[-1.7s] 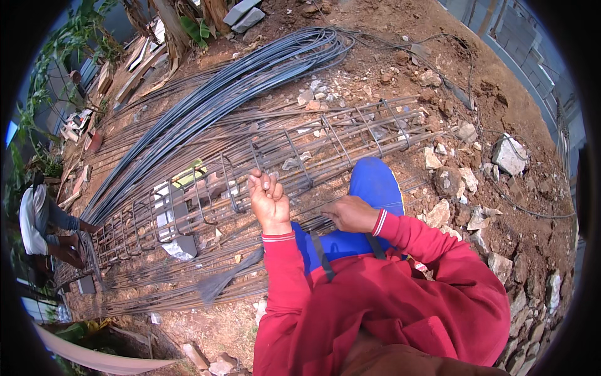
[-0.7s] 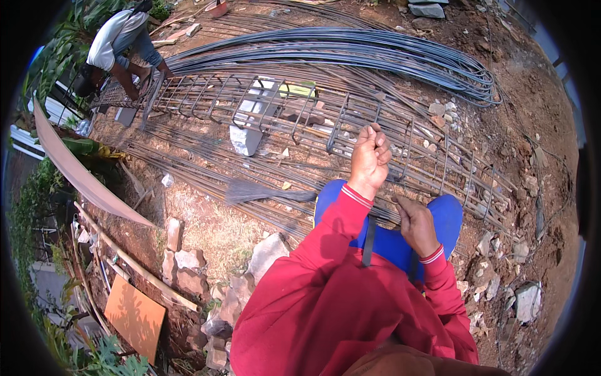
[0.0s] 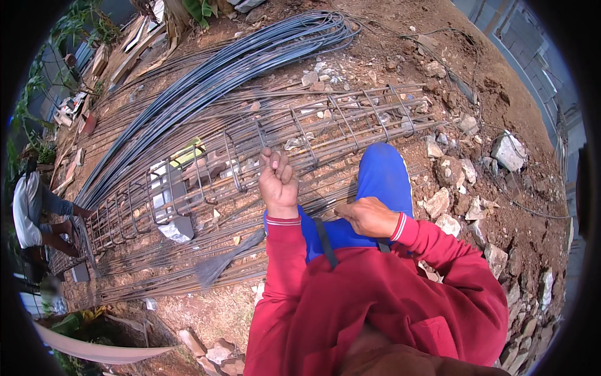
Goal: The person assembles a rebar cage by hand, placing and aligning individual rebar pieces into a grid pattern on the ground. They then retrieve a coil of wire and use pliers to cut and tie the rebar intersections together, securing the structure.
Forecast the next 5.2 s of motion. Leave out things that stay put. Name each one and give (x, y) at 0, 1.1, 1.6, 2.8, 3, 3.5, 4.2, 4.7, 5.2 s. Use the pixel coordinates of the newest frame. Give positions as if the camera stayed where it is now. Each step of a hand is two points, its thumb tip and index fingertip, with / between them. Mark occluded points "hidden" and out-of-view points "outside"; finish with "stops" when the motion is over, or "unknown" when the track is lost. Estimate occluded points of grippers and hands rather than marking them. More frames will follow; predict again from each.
thin piece of tie wire: (317, 203) (354, 249) (346, 203) hidden hidden hidden hidden hidden hidden
left hand: (267, 157)/(265, 154) (284, 156)/(294, 160) (333, 163)/(343, 172) (343, 157)/(354, 158) (346, 151)/(349, 147) (346, 133)/(346, 133) (328, 125)/(325, 125) (331, 142)/(327, 138) (306, 175)/(299, 175)
right hand: (345, 211)/(345, 210) (411, 216)/(404, 221) (410, 219)/(406, 224) (345, 177)/(343, 184) (349, 168)/(346, 171) (389, 134)/(384, 140) (408, 128)/(411, 125) (403, 136)/(405, 134) (381, 137)/(383, 131)

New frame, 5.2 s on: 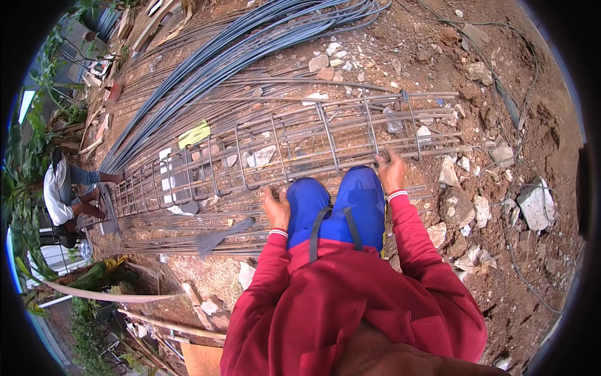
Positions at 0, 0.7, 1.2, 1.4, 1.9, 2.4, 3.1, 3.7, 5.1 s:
left hand: (285, 189)/(279, 187) (301, 178)/(291, 173) (296, 161)/(291, 155) (295, 160)/(289, 153) (303, 160)/(298, 152) (295, 180)/(293, 175) (308, 180)/(311, 179) (303, 181)/(306, 180) (341, 172)/(348, 170)
right hand: (380, 157)/(386, 149) (344, 167)/(347, 160) (344, 148)/(349, 141) (344, 148)/(349, 142) (343, 149)/(348, 143) (298, 141)/(303, 137) (291, 139)/(295, 139) (289, 140)/(293, 139) (335, 135)/(339, 132)

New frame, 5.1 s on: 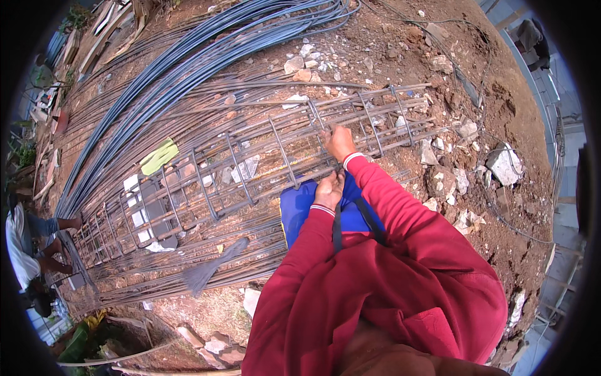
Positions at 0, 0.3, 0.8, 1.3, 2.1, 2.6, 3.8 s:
rectangular rebar stirrup: (370, 123) (369, 119) (366, 124) (359, 127) (349, 128) (351, 122) (349, 146)
left hand: (333, 171)/(338, 168) (342, 179)/(346, 180) (367, 161)/(371, 160) (366, 165)/(369, 163) (356, 163)/(359, 162) (374, 136)/(375, 138) (386, 96)/(377, 92)
right hand: (329, 134)/(331, 130) (377, 124)/(376, 124) (364, 121)/(367, 119) (355, 124)/(357, 123) (348, 121)/(353, 123) (430, 143)/(429, 142) (396, 155)/(397, 151)

